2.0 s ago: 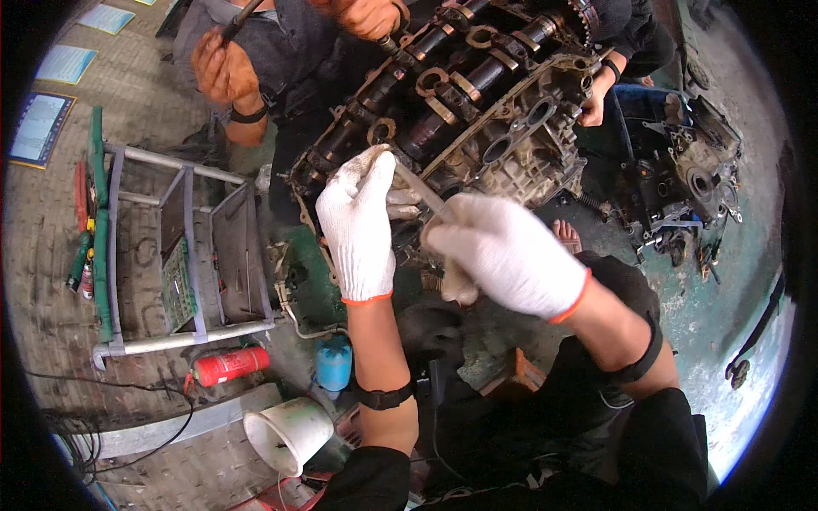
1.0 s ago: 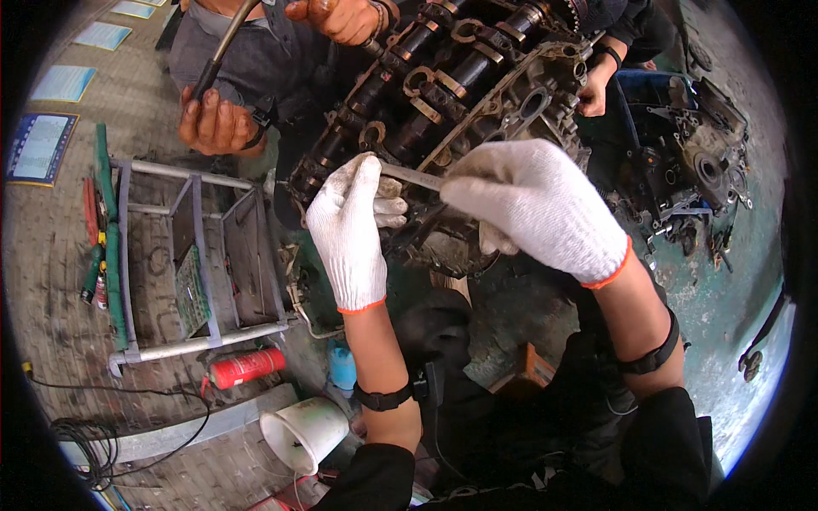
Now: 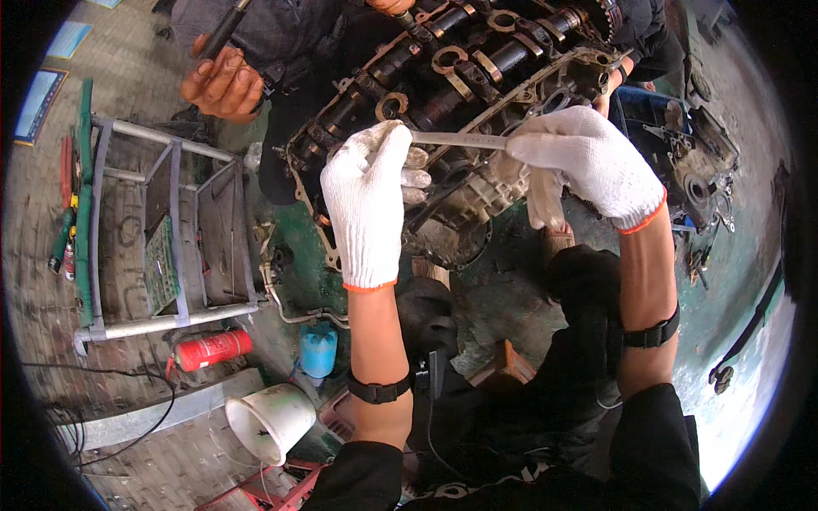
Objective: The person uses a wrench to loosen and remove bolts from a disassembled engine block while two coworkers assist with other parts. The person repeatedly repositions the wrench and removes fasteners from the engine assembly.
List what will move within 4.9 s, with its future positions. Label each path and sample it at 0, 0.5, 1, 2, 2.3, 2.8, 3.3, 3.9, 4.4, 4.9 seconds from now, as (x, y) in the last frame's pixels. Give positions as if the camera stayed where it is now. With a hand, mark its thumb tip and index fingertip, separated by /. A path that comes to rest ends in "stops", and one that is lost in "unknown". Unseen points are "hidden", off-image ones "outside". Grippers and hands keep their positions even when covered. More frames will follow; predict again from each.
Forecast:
silver combination wrench: (473, 141) (433, 203) (463, 153) (475, 146) (451, 199) (424, 216) (469, 143) (464, 159) (435, 209) (405, 223)
left hand: (399, 130)/(397, 127) (383, 123)/(391, 121) (393, 131)/(393, 133) (400, 129)/(402, 130) (396, 129)/(402, 129) (360, 128)/(376, 129) (395, 128)/(393, 138) (397, 125)/(395, 135) (400, 124)/(400, 135) (357, 127)/(362, 129)
right hand: (518, 145)/(514, 175) (443, 267)/(472, 282) (496, 162)/(492, 186) (518, 158)/(522, 181) (468, 256)/(495, 276) (437, 287)/(468, 307) (512, 131)/(495, 134) (496, 180)/(498, 199) (424, 261)/(443, 277) (413, 294)/(440, 294)

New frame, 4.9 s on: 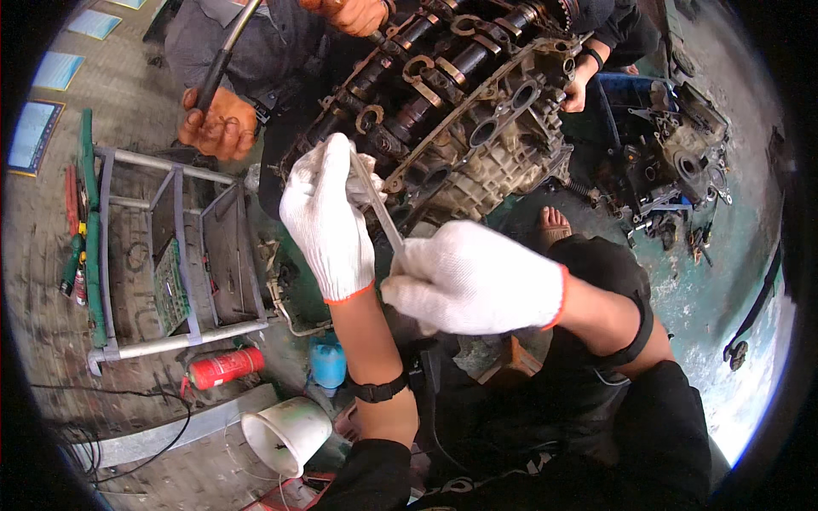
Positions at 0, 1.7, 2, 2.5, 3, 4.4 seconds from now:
silver combination wrench: (386, 222) (423, 161) (442, 141) (442, 135) (423, 198) (443, 124)
left hand: (337, 140)/(343, 142) (346, 136)/(348, 133) (365, 138)/(367, 136) (375, 137)/(374, 135) (373, 135)/(376, 132) (375, 129)/(376, 133)
right hand: (395, 285)/(425, 286) (458, 177)/(459, 195) (489, 116)/(480, 136) (476, 132)/(485, 143) (434, 230)/(466, 255) (483, 98)/(463, 98)

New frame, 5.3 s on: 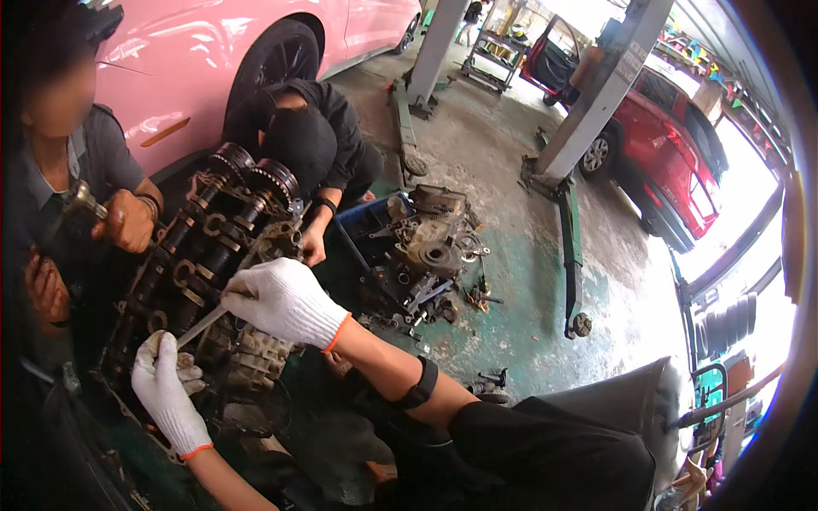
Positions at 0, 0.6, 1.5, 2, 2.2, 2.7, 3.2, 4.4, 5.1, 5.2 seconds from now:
silver combination wrench: (207, 321) (203, 377) (206, 341) (210, 324) (208, 318) (217, 321) (221, 372) (221, 333) (223, 342) (223, 343)
left hand: (163, 333)/(164, 333) (164, 332)/(168, 335) (160, 347)/(164, 348) (166, 344)/(168, 342) (165, 341)/(165, 337) (171, 336)/(172, 334) (176, 331)/(181, 328) (164, 343)/(169, 336) stops
right hand: (232, 301)/(236, 291) (218, 399)/(240, 397) (232, 328)/(220, 318) (233, 301)/(215, 290) (234, 301)/(211, 280) (248, 300)/(235, 297) (237, 398)/(244, 393) (256, 318)/(245, 322) (248, 326)/(247, 329) (249, 346)/(257, 355)

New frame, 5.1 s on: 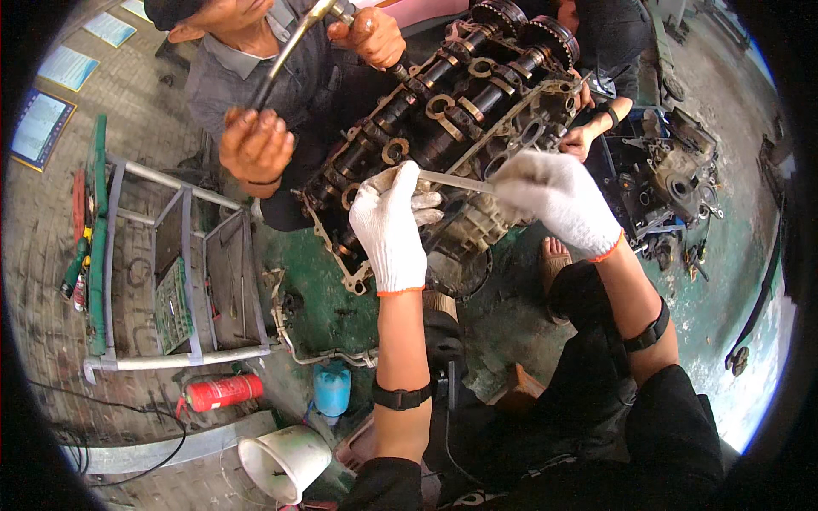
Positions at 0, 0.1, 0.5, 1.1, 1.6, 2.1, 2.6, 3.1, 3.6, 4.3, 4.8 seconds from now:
silver combination wrench: (468, 184) (468, 185) (447, 228) (450, 195) (459, 182) (463, 195) (423, 230) (457, 188) (465, 172) (422, 232) (463, 169)
left hand: (406, 163)/(402, 167) (407, 163)/(402, 167) (408, 162)/(406, 165) (372, 174)/(385, 174) (400, 168)/(401, 171) (404, 169)/(399, 168) (381, 168)/(388, 167) (387, 171)/(390, 164) (400, 169)/(399, 165) (368, 168)/(370, 161) (398, 166)/(395, 161)
right hand: (505, 174)/(499, 178) (498, 195)/(501, 208) (444, 272)/(459, 295) (486, 208)/(483, 221) (496, 184)/(496, 204) (491, 223)/(494, 243) (433, 282)/(447, 276) (491, 189)/(479, 190) (506, 163)/(493, 175) (446, 276)/(438, 289) (514, 162)/(496, 161)

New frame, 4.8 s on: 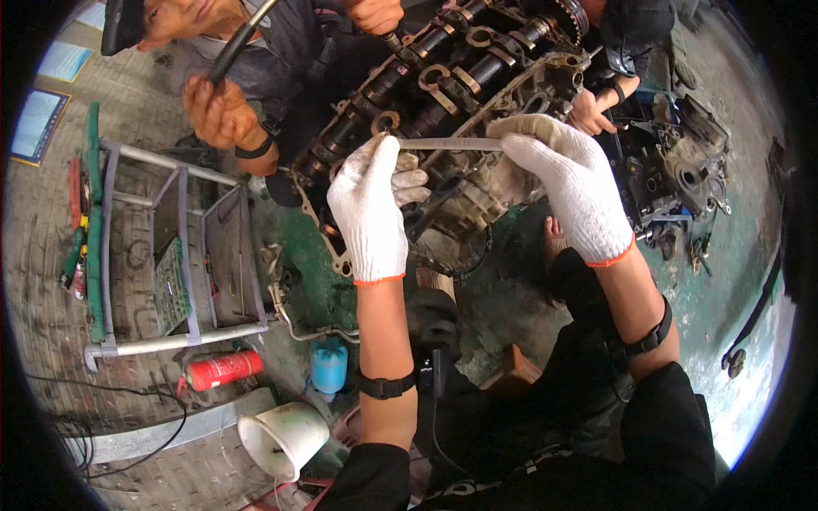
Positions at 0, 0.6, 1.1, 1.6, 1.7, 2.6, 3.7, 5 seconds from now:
silver combination wrench: (458, 144) (453, 179) (435, 191) (460, 157) (461, 155) (424, 215) (454, 158) (452, 168)
left hand: (387, 141)/(386, 136) (392, 141)/(391, 137) (369, 141)/(374, 133) (378, 142)/(376, 138) (383, 143)/(376, 136) (388, 135)/(385, 131) (391, 137)/(386, 132) (381, 144)/(381, 142)
right hand: (513, 139)/(493, 137) (465, 216)/(474, 228) (462, 226)/(465, 248) (504, 152)/(493, 182) (502, 150)/(488, 176) (414, 263)/(424, 286) (493, 145)/(478, 143) (480, 172)/(480, 199)

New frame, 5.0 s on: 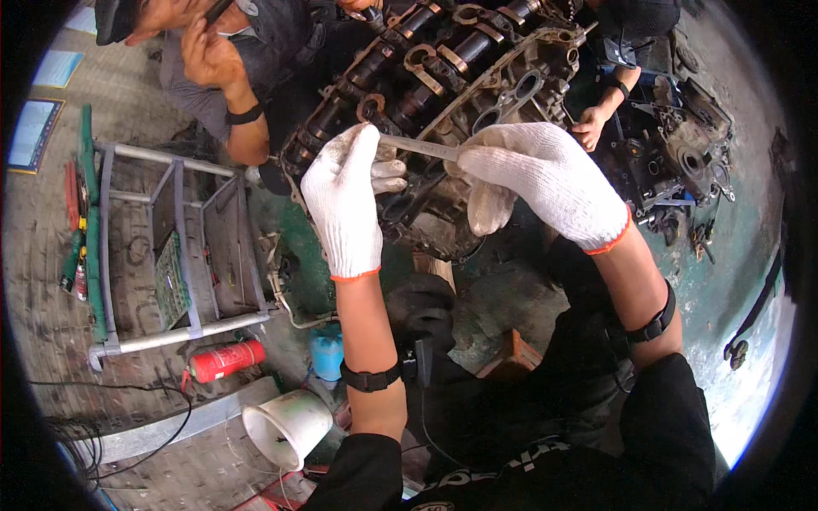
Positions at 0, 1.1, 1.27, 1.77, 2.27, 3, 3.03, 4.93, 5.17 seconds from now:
silver combination wrench: (438, 151) (422, 177) (419, 188) (437, 141) (445, 122) (430, 182) (430, 183) (428, 174) (447, 134)
left hand: (365, 128)/(366, 126) (388, 120)/(389, 118) (383, 123)/(387, 119) (374, 135)/(373, 124) (383, 123)/(384, 119) (381, 119)/(394, 115) (382, 119)/(396, 115) (373, 120)/(381, 114) (384, 116)/(391, 113)
right hand: (466, 154)/(467, 183) (426, 227)/(450, 242) (418, 248)/(439, 257) (472, 131)/(464, 131) (508, 103)/(490, 110) (426, 227)/(429, 240) (427, 226)/(430, 239) (442, 213)/(439, 221) (490, 129)/(475, 154)

